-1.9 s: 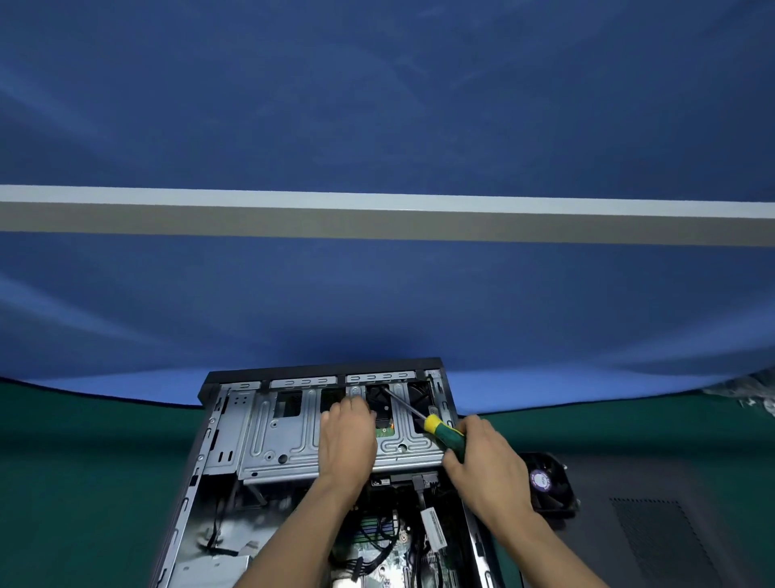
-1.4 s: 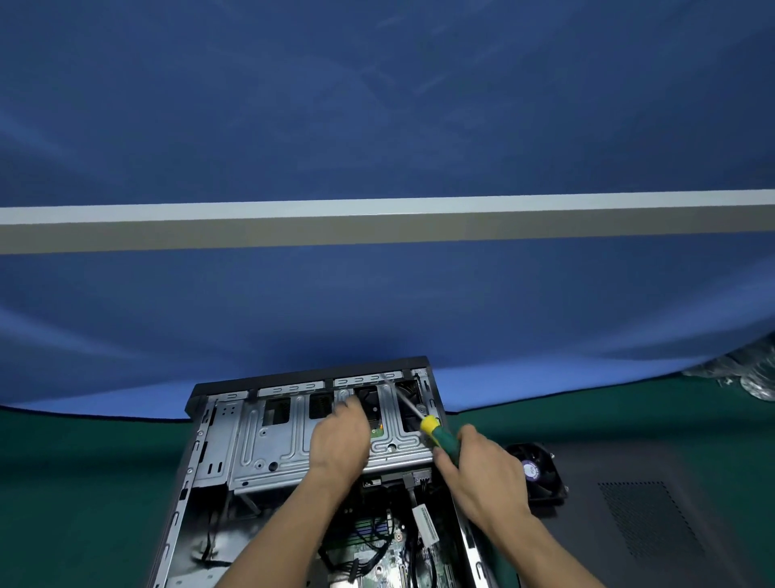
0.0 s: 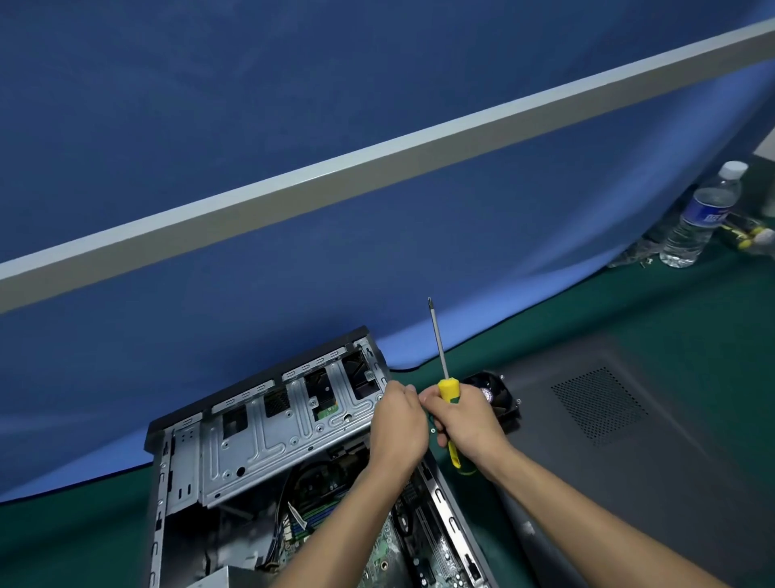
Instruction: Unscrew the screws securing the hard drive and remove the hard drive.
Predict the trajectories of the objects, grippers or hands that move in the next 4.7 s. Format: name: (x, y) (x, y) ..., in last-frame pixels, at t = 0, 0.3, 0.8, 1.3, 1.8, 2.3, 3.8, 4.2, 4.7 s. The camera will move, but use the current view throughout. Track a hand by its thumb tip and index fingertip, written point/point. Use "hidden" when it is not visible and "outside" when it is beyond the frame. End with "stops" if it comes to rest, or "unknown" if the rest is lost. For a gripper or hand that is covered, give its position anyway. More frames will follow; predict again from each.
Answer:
green and yellow screwdriver: (449, 389) (444, 384) (449, 432) (437, 432) (447, 457) (466, 472) stops
hard drive with blue and white label: (325, 405) (325, 405) (325, 405) (325, 405) (325, 405) (325, 405) (351, 427) (356, 438) (359, 439)
black SATA cable with white tag: (391, 475) (391, 475) (391, 475) (391, 475) (391, 475) (391, 475) hidden hidden (340, 534)
left hand: (406, 380)/(414, 400) (400, 377)/(407, 407) (361, 410)/(361, 429) (363, 428)/(361, 434) (360, 416)/(360, 433) (364, 424)/(372, 454) (379, 437)/(376, 458) (375, 442)/(382, 459) (306, 478)/(325, 486)
right hand: (421, 396)/(420, 412) (419, 386)/(418, 399) (435, 438)/(444, 454) (433, 436)/(438, 442) (438, 450)/(457, 471) (430, 419)/(443, 438) (395, 421)/(409, 414) (392, 422)/(405, 404) (348, 443)/(350, 471)

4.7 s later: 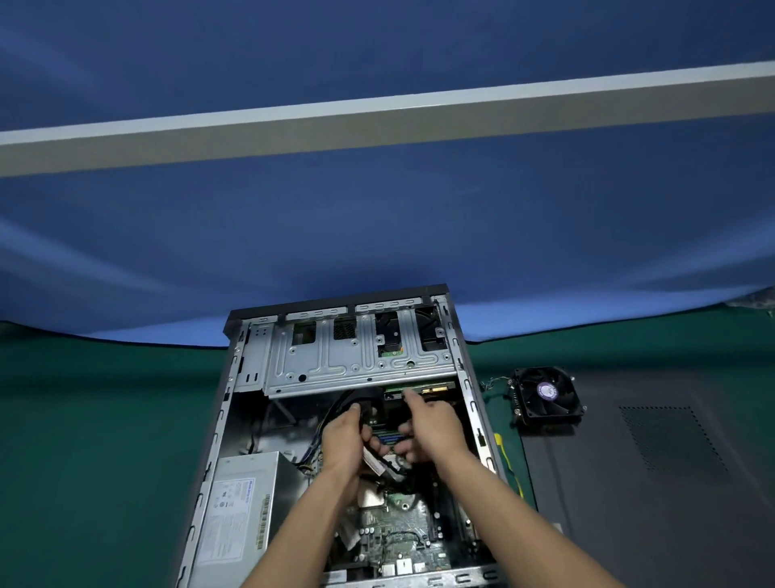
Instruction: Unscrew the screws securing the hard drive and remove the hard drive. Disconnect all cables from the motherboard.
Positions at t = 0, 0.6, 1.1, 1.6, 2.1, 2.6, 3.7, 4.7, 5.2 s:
hard drive with blue and white label: (418, 387) (419, 416) (401, 438) (459, 376) (610, 431) (599, 482) (589, 462) stops
black SATA cable with white tag: (378, 464) (375, 482) (389, 451) stops
left hand: (358, 405)/(374, 418) (362, 426)/(371, 421) (393, 450)/(392, 435) (462, 359)/(465, 380) (518, 429)/(513, 449) (510, 442)/(516, 462) (485, 420)/(500, 448) (434, 435)/(433, 422) (436, 415)/(427, 409)
right hand: (407, 387)/(402, 413) (404, 445)/(410, 444) (399, 418)/(401, 446) (445, 443)/(469, 329) (628, 488)/(612, 386) (619, 532)/(571, 442) (494, 460)/(508, 457) (474, 375)/(472, 392) (483, 366)/(478, 394)

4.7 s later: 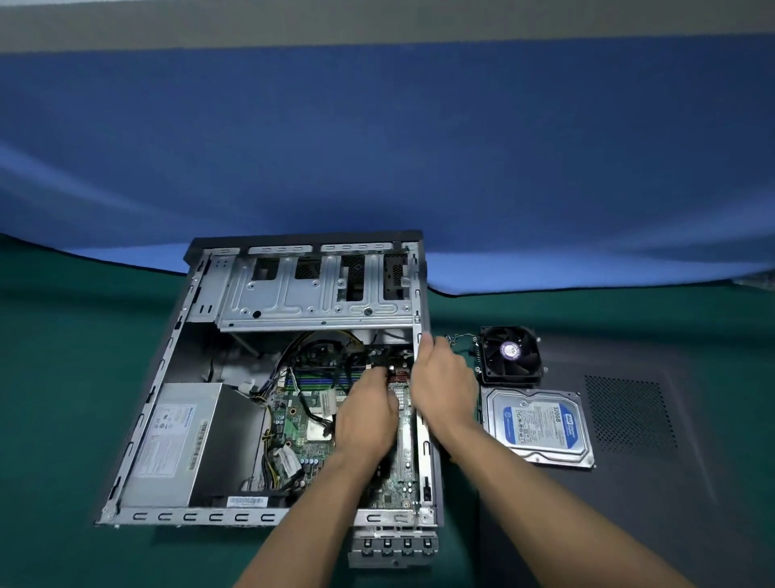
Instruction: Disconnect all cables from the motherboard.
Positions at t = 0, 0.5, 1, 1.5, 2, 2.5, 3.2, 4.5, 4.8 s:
left hand: (383, 384)/(386, 371) (394, 364)/(387, 357) (394, 357)/(399, 361) (398, 352)/(401, 353) (400, 356)/(402, 357) (380, 341)/(392, 358) (385, 365)/(373, 383) (406, 373)/(393, 380) (408, 373)/(401, 383)

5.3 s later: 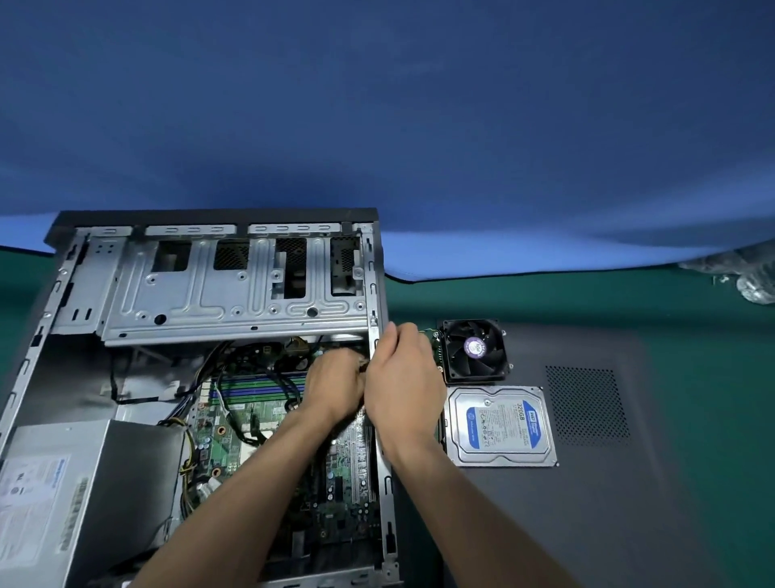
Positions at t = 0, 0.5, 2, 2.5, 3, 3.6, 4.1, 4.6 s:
black cable with yellow connector: (363, 367) hidden (295, 297) (301, 314) stops
left hand: (360, 370)/(354, 388) (349, 357)/(344, 383) (250, 298)/(243, 315) (244, 301)/(230, 340) (346, 412)/(340, 456) (368, 494)/(371, 491) (366, 489)/(363, 498) (361, 458)/(352, 470)
right hand: (394, 325)/(392, 338) (395, 325)/(393, 335) (281, 287)/(295, 294) (338, 314)/(344, 331) (386, 366)/(390, 378) (391, 362)/(395, 380) stops

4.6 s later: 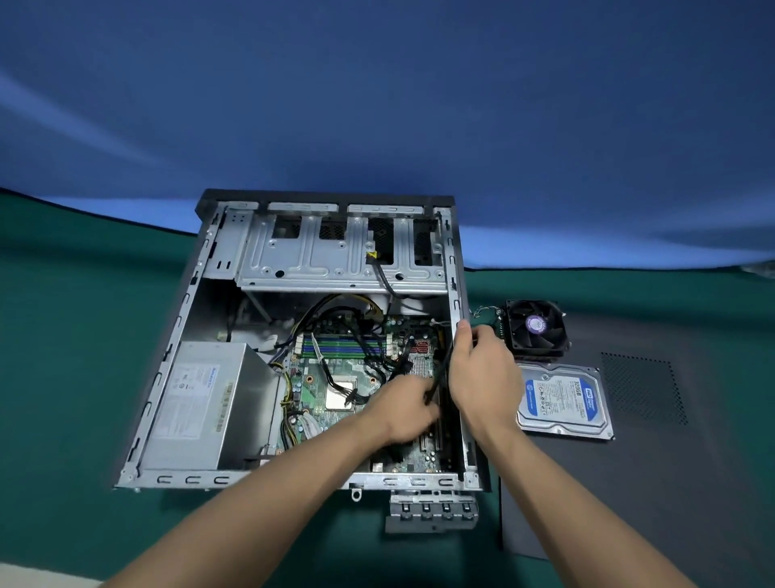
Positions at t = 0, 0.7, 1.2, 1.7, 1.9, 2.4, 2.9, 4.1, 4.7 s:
thin black header cable: (437, 378) (410, 327) (420, 257) (415, 268) (413, 272) (408, 282) stops
left hand: (433, 406)/(427, 412) (372, 301)/(359, 294) (371, 278)/(350, 284) (378, 287)/(342, 286) (383, 288)/(341, 286) (395, 298)/(384, 320) (389, 344)/(401, 336) (399, 331)/(414, 315) (398, 358)/(408, 358)
right hand: (469, 321)/(469, 339) (423, 331)/(422, 324) (426, 276)/(436, 296) (394, 256)/(393, 256) (376, 248)/(391, 248) (463, 300)/(470, 309) (469, 299)/(470, 315) (410, 323)/(429, 334) (402, 319)/(408, 333)

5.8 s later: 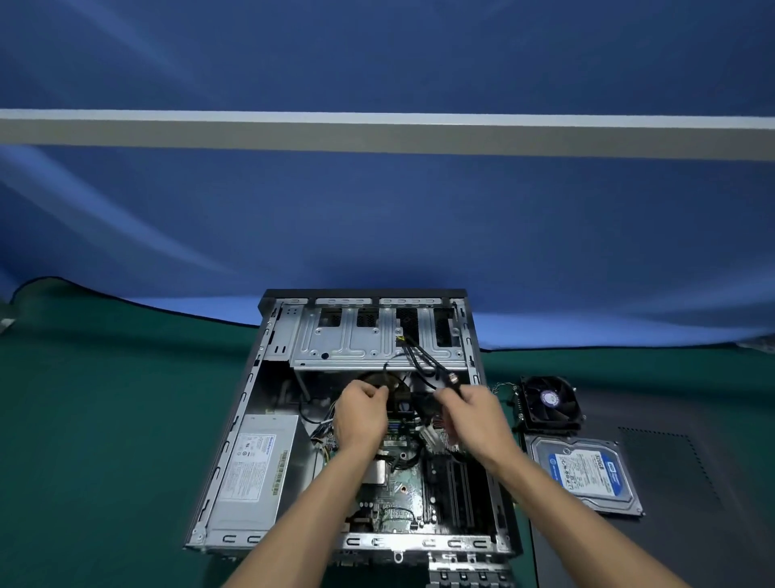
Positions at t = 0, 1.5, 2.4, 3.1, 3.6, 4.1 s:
black SATA cable with white tag: (424, 406) (530, 378) (590, 443) (578, 441) stops
left hand: (380, 383)/(381, 397) (531, 371)/(522, 365) (512, 408)/(507, 419) (499, 394)/(487, 418) (393, 399)/(383, 395) (380, 400)/(382, 406)
right hand: (434, 388)/(443, 417) (533, 382)/(540, 390) (572, 465)/(560, 463) (512, 391)/(512, 409) (477, 371)/(478, 382) (472, 370)/(479, 386)

